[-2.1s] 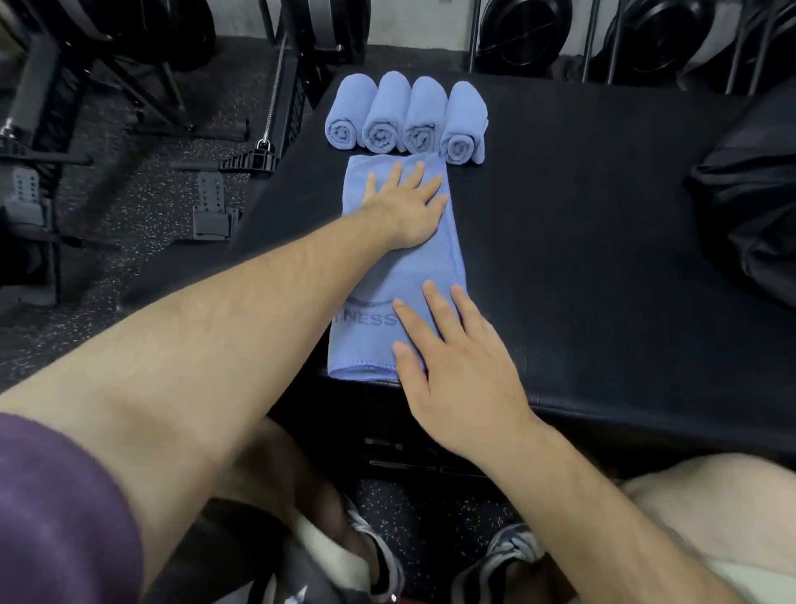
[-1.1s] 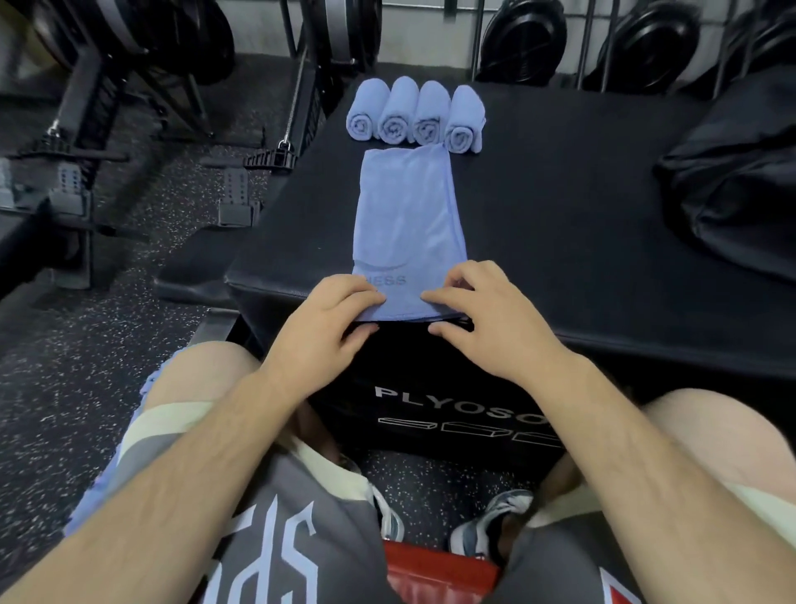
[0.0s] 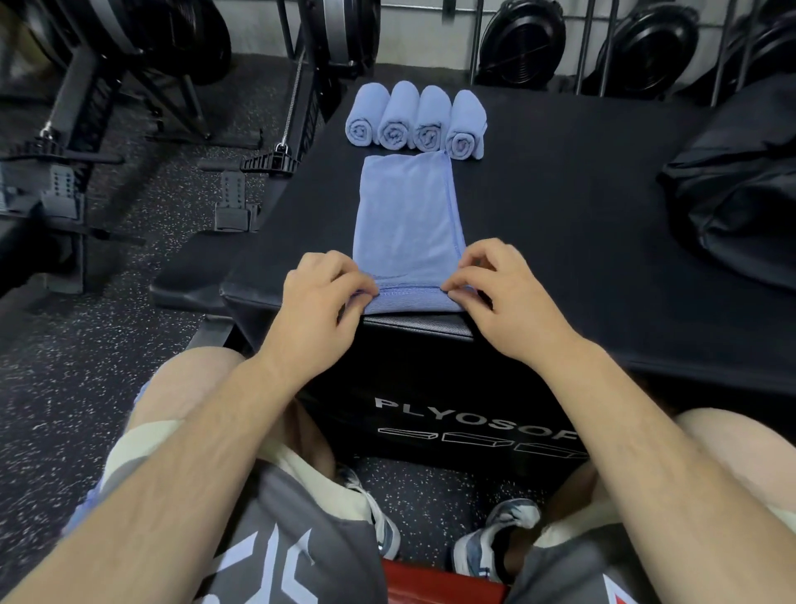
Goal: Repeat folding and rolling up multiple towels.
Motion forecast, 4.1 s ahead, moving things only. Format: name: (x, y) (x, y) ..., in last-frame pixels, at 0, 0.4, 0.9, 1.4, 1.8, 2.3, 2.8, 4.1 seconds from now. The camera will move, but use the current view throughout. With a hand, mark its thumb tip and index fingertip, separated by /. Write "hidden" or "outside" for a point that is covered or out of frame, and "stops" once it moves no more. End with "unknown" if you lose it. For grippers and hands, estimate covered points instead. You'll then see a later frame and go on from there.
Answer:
light blue towel: (408, 239) (408, 236) (421, 245) (421, 240) (430, 251) (430, 262) (427, 251) (419, 208)
left hand: (359, 292)/(371, 292) (360, 310)/(373, 284) (365, 283)/(372, 283) (373, 293)/(385, 273) (384, 268)/(384, 270) (383, 281)/(383, 301) (415, 289)/(405, 258) (431, 205)/(412, 207)
right hand: (456, 292)/(447, 292) (461, 307)/(448, 285) (470, 290)/(464, 295) (470, 301)/(463, 285) (480, 282)/(469, 281) (490, 291)/(484, 303) (476, 255)/(461, 254) (438, 228)/(433, 197)

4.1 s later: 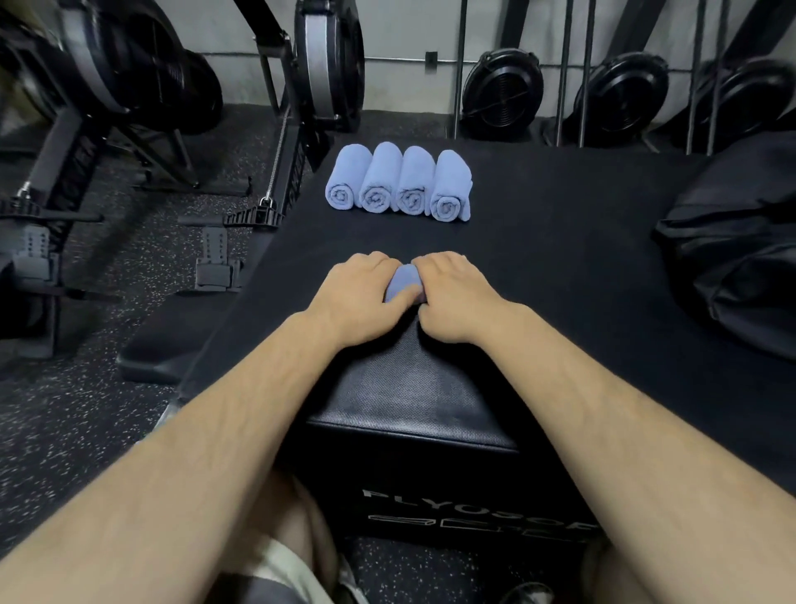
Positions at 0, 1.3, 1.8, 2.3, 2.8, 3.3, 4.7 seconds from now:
light blue towel: (403, 281) (433, 355) (427, 359) (440, 327) (476, 310) (475, 252) (484, 189)
left hand: (415, 285)/(396, 281) (394, 414)/(405, 362) (364, 404)/(376, 371) (385, 420)/(386, 358) (479, 383)/(475, 282) (470, 241)/(467, 242) (448, 217)/(449, 186)
right hand: (425, 305)/(418, 269) (498, 386)/(486, 357) (516, 387)/(493, 372) (505, 364)/(481, 279) (494, 284)/(498, 302) (466, 291)/(492, 252) (469, 204)/(511, 199)

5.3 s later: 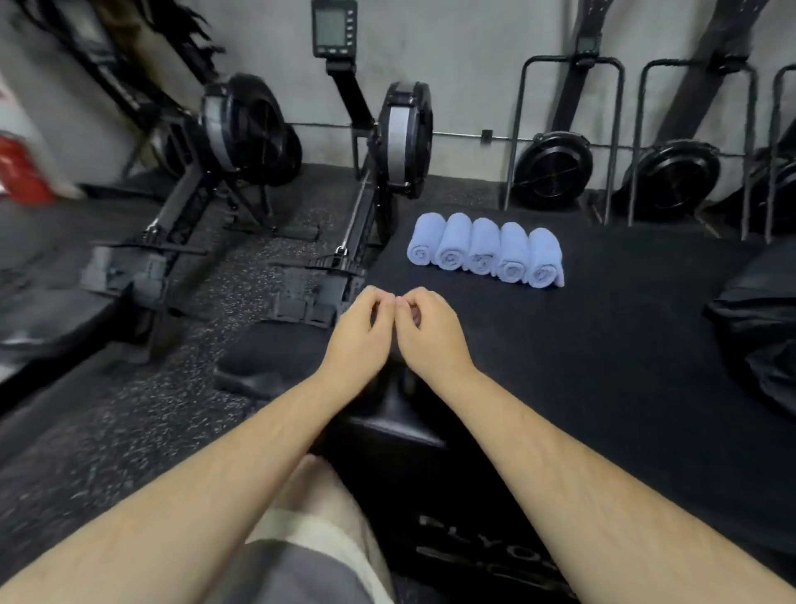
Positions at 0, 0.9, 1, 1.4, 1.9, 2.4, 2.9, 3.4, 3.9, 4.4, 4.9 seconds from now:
light blue towel: hidden outside outside outside outside (120, 507) (375, 259) (569, 269) (547, 256) (555, 234) (557, 225)
left hand: (390, 299)/(397, 313) (103, 598)/outside outside outside (74, 569)/(54, 582) (92, 403)/(123, 445) (397, 136)/(409, 140) (565, 140)/(572, 130) (478, 134)/(477, 124) (474, 115)/(459, 90) (462, 102)/(444, 78)
right hand: (403, 303)/(399, 320) (128, 583)/outside outside outside (85, 566)/(93, 574) (129, 409)/(149, 413) (423, 160)/(426, 156) (619, 153)/(629, 140) (687, 167)/(685, 145) (724, 114)/(733, 90) (750, 98)/(780, 63)

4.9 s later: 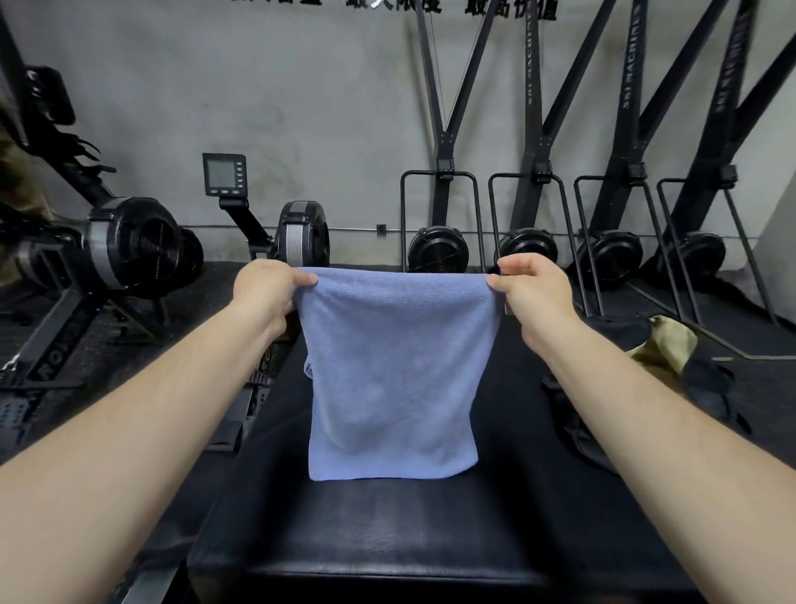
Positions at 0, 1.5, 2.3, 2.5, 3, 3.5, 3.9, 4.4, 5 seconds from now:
light blue towel: (396, 369) (396, 299) (392, 449) (392, 449) (390, 450) (390, 455) (394, 492) (399, 491) (404, 490)
left hand: (316, 284)/(298, 272) (291, 220)/(295, 221) (319, 466)/(320, 469) (320, 466)/(321, 467) (319, 468)/(319, 470) (315, 482)/(316, 481) (303, 462)/(316, 499) (324, 448)/(325, 431) (317, 415)/(322, 407)
right hand: (492, 280)/(499, 262) (510, 226)/(503, 214) (470, 475)/(474, 461) (473, 477)/(472, 459) (470, 478)/(469, 462) (477, 488)/(473, 477) (482, 481)/(503, 514) (350, 445)/(351, 421) (350, 451)/(352, 427)

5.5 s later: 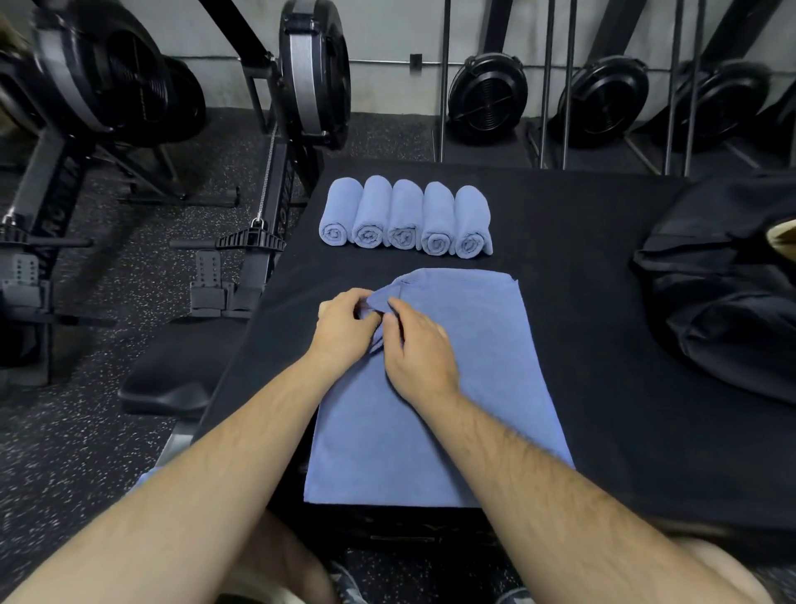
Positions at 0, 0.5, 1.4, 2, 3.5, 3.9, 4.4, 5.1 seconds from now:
light blue towel: (450, 386) (452, 383) (455, 389) (457, 385) (448, 415) (447, 423) (452, 428) (442, 419)
left hand: (376, 313)/(383, 306) (357, 284)/(356, 287) (385, 303)/(392, 304) (371, 303)/(377, 307) (447, 361)/(460, 354) (445, 387)/(454, 389) (449, 390)/(456, 393) (425, 374)/(428, 373)
right hand: (392, 319)/(390, 306) (398, 318)/(400, 322) (397, 316)/(395, 310) (393, 328)/(382, 297) (463, 366)/(459, 348) (474, 377)/(459, 370) (481, 363)/(471, 410) (516, 371)/(495, 365)

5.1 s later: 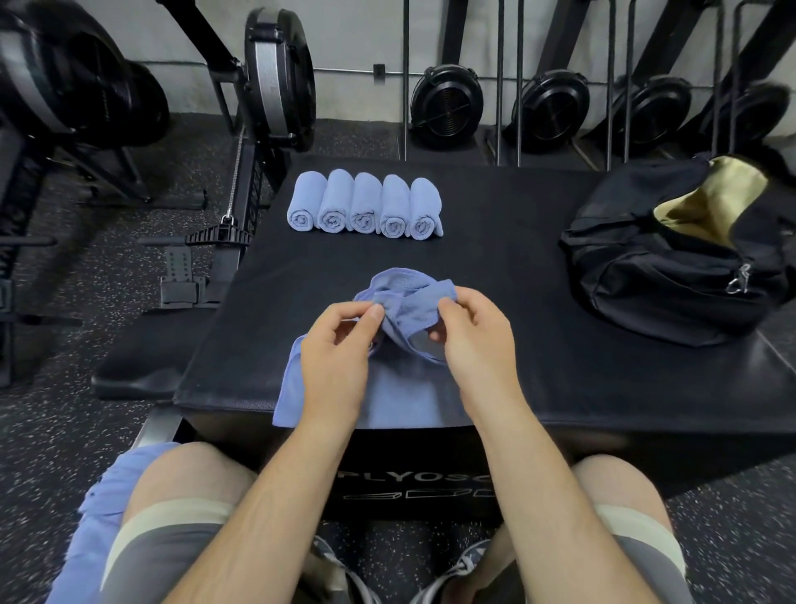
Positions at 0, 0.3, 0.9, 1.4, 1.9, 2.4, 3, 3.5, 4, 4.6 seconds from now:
light blue towel: (393, 355) (399, 355) (401, 359) (391, 319) (382, 207) (375, 121) (387, 126) (380, 313) (382, 327) (384, 326)
left hand: (375, 313)/(378, 312) (397, 307)/(398, 305) (401, 307)/(401, 305) (276, 206)/(280, 202) (229, 59)/(234, 83) outside outside (289, 356)/(290, 341) (277, 385)/(293, 375) (346, 341)/(341, 318)
right hand: (447, 307)/(431, 303) (432, 298)/(417, 300) (420, 305)/(413, 309) (520, 226)/(508, 229) (555, 85)/(538, 114) outside outside (479, 356)/(472, 348) (488, 384)/(476, 380) (409, 352)/(414, 324)

